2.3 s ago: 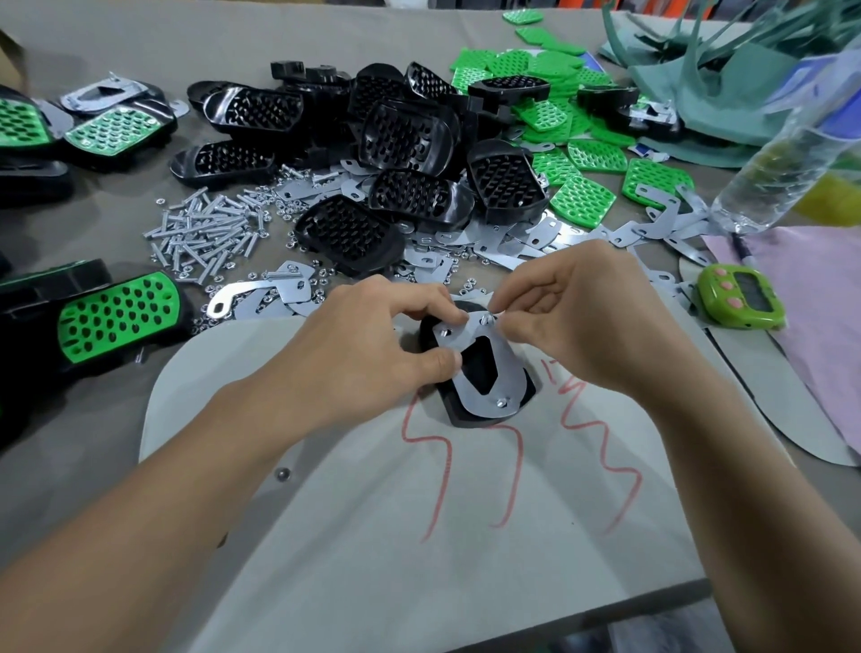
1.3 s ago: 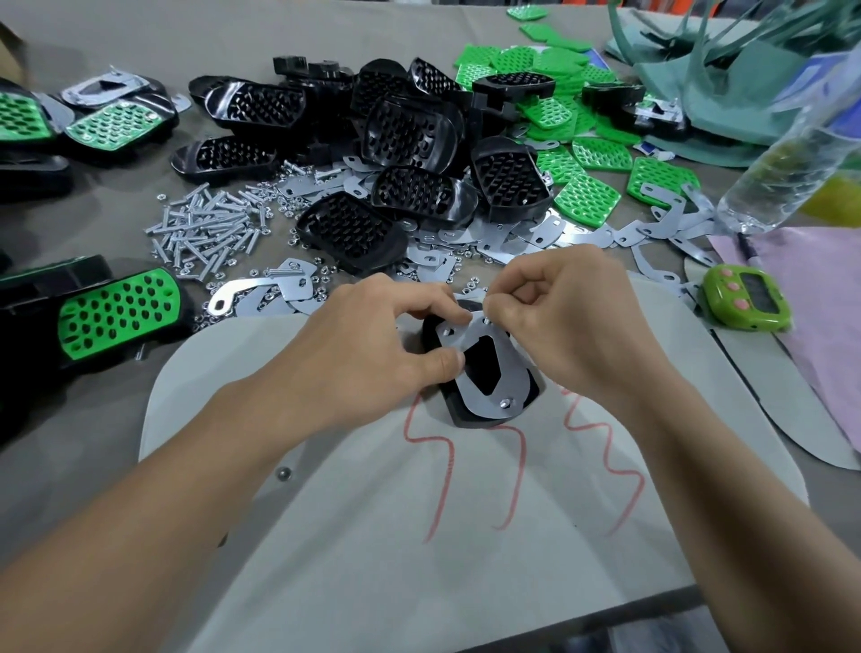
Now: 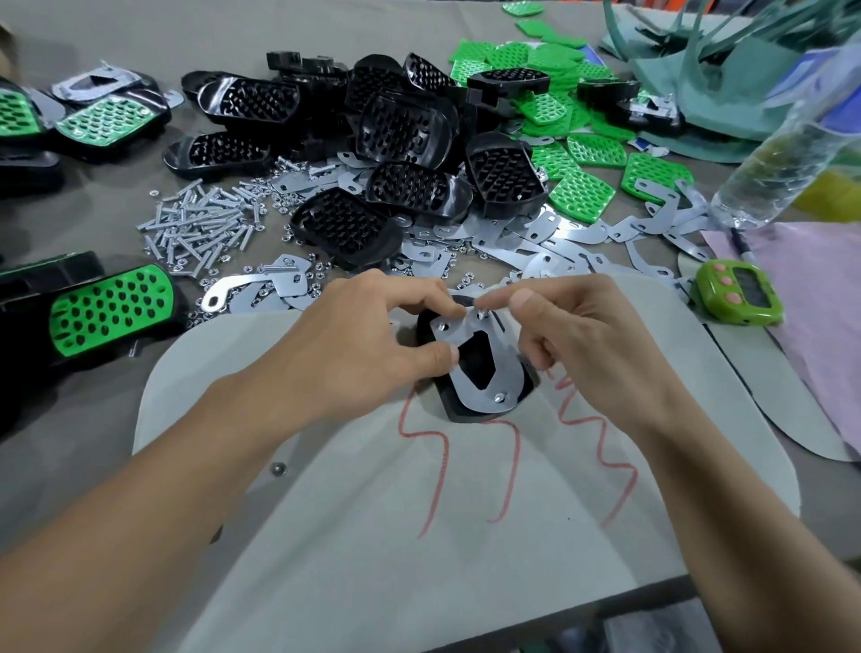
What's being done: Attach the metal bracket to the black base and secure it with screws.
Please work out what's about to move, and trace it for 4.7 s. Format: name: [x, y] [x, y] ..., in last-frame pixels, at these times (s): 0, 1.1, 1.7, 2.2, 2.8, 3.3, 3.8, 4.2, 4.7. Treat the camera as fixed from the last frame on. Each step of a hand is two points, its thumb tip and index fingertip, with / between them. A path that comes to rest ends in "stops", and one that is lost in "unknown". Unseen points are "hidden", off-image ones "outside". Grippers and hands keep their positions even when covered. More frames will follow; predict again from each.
black base with metal bracket: [479, 364] [483, 371] [482, 370] [487, 377] stops
small metal nut: [480, 314] [489, 324] [489, 325] [494, 333] [494, 333] hidden hidden hidden hidden
left hand: [458, 352]/[462, 307] [466, 359]/[473, 312] [468, 356]/[474, 315] [471, 361]/[485, 312] [471, 363]/[486, 312] [470, 367]/[477, 332] [468, 368]/[476, 329] [470, 366]/[481, 329] [473, 363]/[478, 322]
right hand: [515, 287]/[487, 316] [509, 267]/[507, 327] [504, 284]/[491, 322] [532, 317]/[510, 319] [523, 327]/[507, 318] [522, 332]/[524, 343] [514, 328]/[506, 336] [515, 329]/[509, 336] [510, 325]/[521, 336]

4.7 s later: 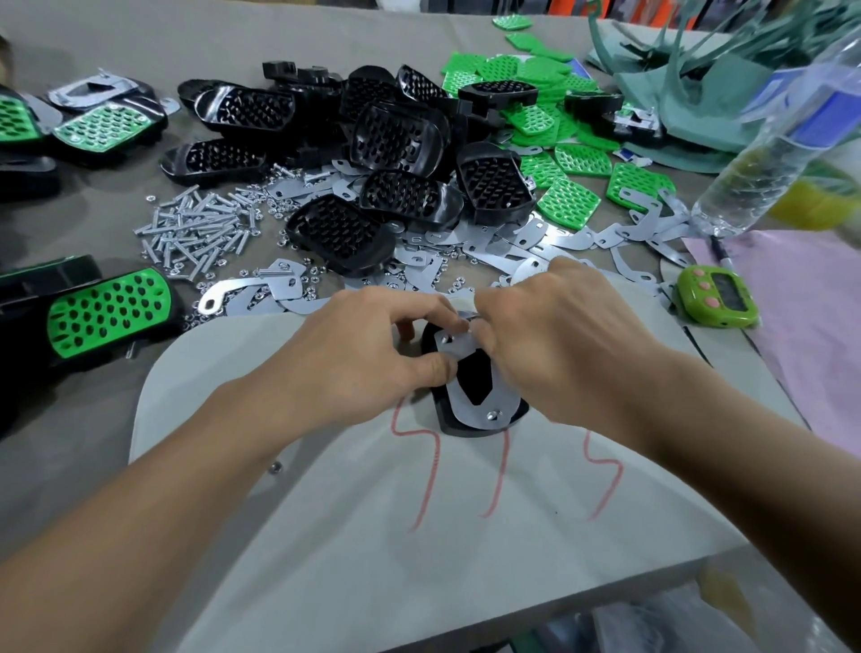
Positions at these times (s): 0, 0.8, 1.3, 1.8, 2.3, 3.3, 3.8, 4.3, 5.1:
left hand: [464, 363]/[469, 324] [463, 363]/[472, 317] [466, 368]/[476, 315] [463, 369]/[463, 310] [444, 351]/[465, 309] [448, 344]/[472, 298] [452, 353]/[472, 310] stops
right hand: [500, 326]/[510, 337] [480, 265]/[452, 274] [471, 261]/[459, 267] [454, 318]/[456, 332] [459, 325]/[452, 340] [456, 324]/[448, 336] [448, 319]/[449, 339] [456, 334]/[436, 334] [475, 329]/[458, 340]

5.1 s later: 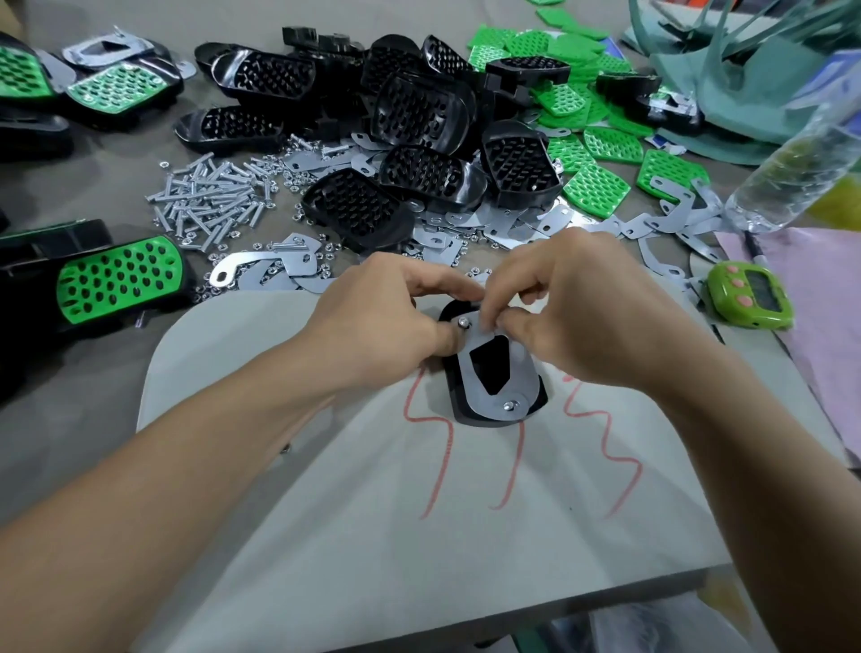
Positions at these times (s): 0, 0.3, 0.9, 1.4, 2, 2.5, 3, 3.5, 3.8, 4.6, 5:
black base with metal bracket: [492, 366] [494, 365] [494, 365] [472, 354] [475, 343] [481, 350] [483, 349] [482, 348] stops
small metal nut: [463, 323] [463, 322] [463, 324] [447, 327] [426, 330] hidden hidden hidden hidden hidden hidden
small metal nut: hidden hidden hidden hidden hidden hidden [544, 333] [544, 358] [538, 354] [517, 356] [515, 356]
left hand: [468, 338]/[489, 292] [470, 338]/[487, 291] [464, 333]/[487, 290] [453, 330]/[482, 282] [482, 346]/[483, 310] [492, 355]/[507, 320] [509, 365]/[510, 337] [506, 364]/[512, 336] [510, 362]/[514, 320] [520, 366]/[523, 315] [515, 367]/[522, 312]
right hand: [494, 315]/[476, 326] [521, 321]/[471, 329] [530, 320]/[487, 321] [485, 329]/[455, 266] [488, 266]/[481, 269] [506, 255]/[506, 259] [557, 324]/[548, 337] [570, 352]/[549, 357] [557, 352]/[548, 360] [528, 356]/[521, 356] [519, 351]/[519, 358]

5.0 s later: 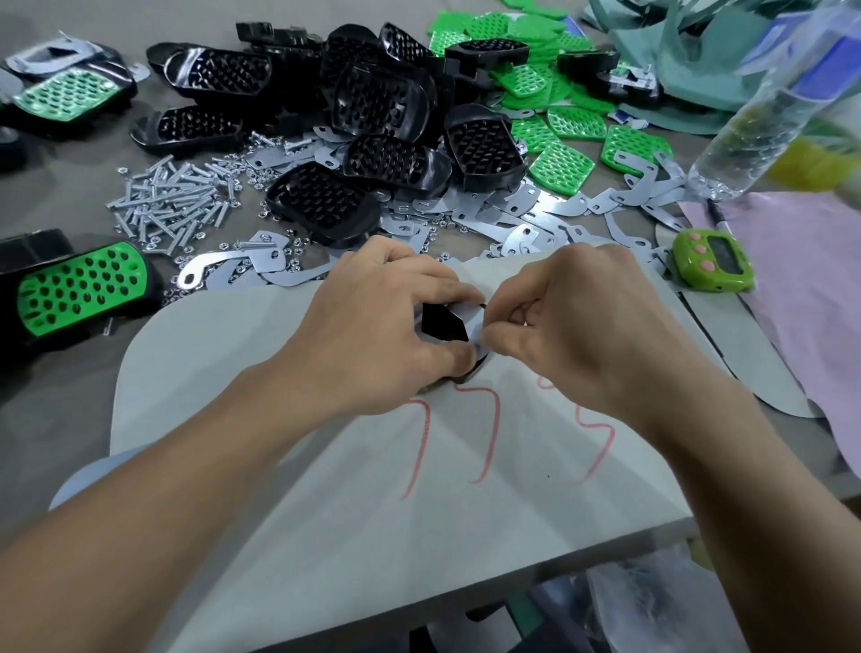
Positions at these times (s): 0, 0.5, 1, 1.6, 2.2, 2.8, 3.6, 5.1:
black base with metal bracket: [448, 327] [452, 329] [451, 327] [451, 328] [446, 325] [415, 258] [414, 259] [387, 254]
small metal nut: hidden hidden hidden hidden hidden [394, 223] [375, 219] [387, 228]
small metal nut: [485, 336] [483, 337] [478, 335] [480, 334] hidden hidden [472, 262] hidden
left hand: [485, 346]/[491, 292] [484, 344]/[490, 299] [481, 346]/[492, 294] [480, 347]/[489, 295] [478, 357]/[470, 241] [398, 257]/[395, 202] [374, 242]/[404, 244] [389, 249]/[388, 247]
right hand: [489, 331]/[489, 337] [502, 274]/[489, 329] [519, 284]/[492, 344] [516, 300]/[489, 332] [477, 338]/[468, 313] [454, 285]/[463, 233] [478, 261]/[444, 234] [399, 235]/[393, 226]

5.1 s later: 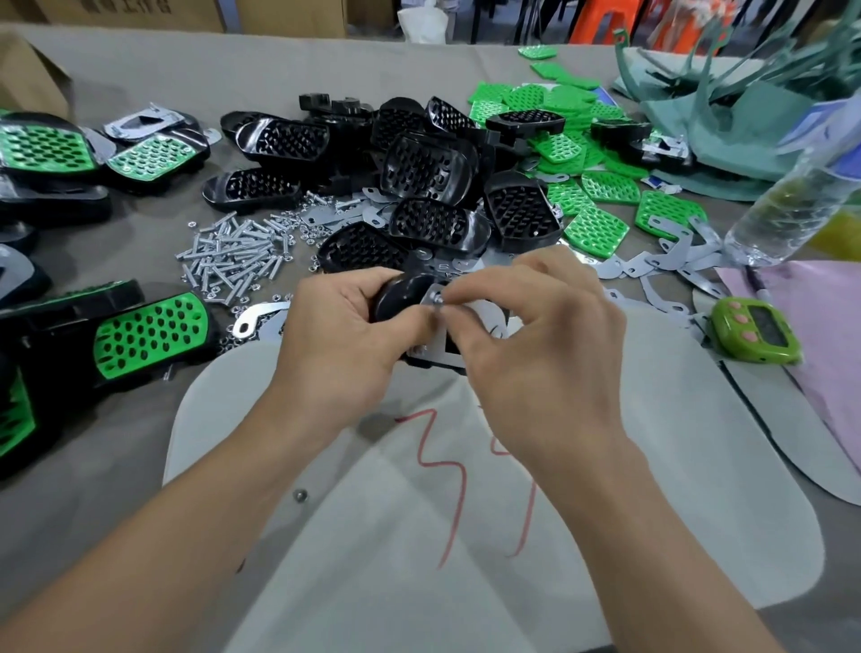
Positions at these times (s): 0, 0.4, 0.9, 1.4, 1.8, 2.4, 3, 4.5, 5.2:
left hand: [436, 313]/[434, 310] [436, 314]/[431, 309] [429, 313]/[421, 322] [435, 321]/[439, 314] [450, 313]/[443, 305] [445, 325]/[440, 274] [447, 322]/[448, 281] [435, 324]/[447, 286] [435, 323]/[432, 262]
right hand: [447, 304]/[443, 296] [472, 313]/[451, 295] [448, 350]/[433, 354] [472, 330]/[443, 301] [445, 302]/[449, 311] [477, 302]/[471, 350] [453, 313]/[446, 316] [452, 311]/[440, 324] [464, 306]/[444, 327]

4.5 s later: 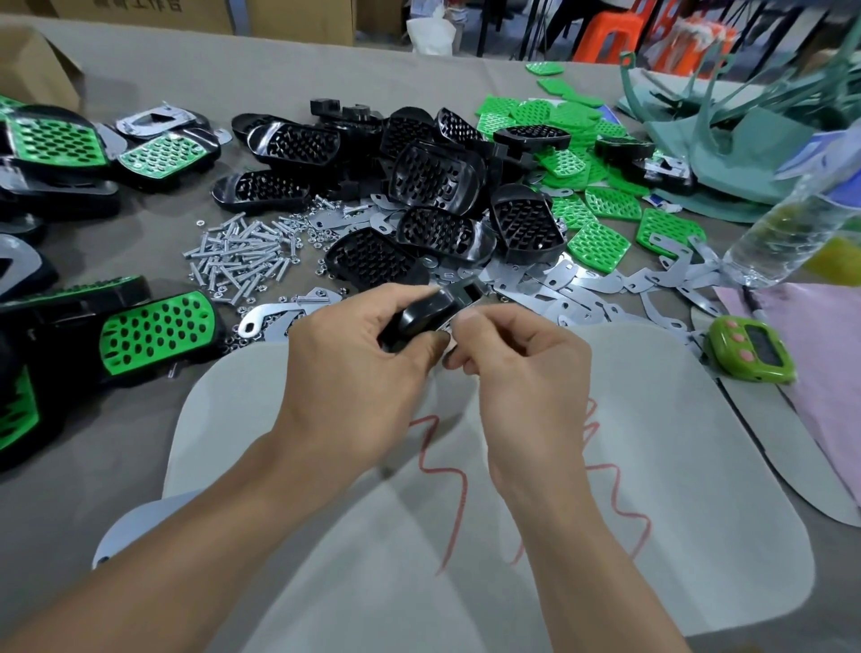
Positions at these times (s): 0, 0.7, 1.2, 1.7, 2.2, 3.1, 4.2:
black base with metal bracket: [430, 314] [430, 314] [428, 312] [420, 307] [423, 301] [418, 293] [446, 315]
left hand: [441, 331]/[455, 295] [441, 330]/[441, 271] [430, 334]/[442, 285] [430, 322]/[433, 278] [432, 320]/[427, 274] [425, 311]/[426, 268] [413, 326]/[437, 291]
right hand: [459, 320]/[447, 332] [470, 315]/[450, 335] [455, 321]/[441, 338] [447, 310]/[431, 327] [449, 313]/[453, 340] [451, 306]/[436, 316] [451, 314]/[449, 298]

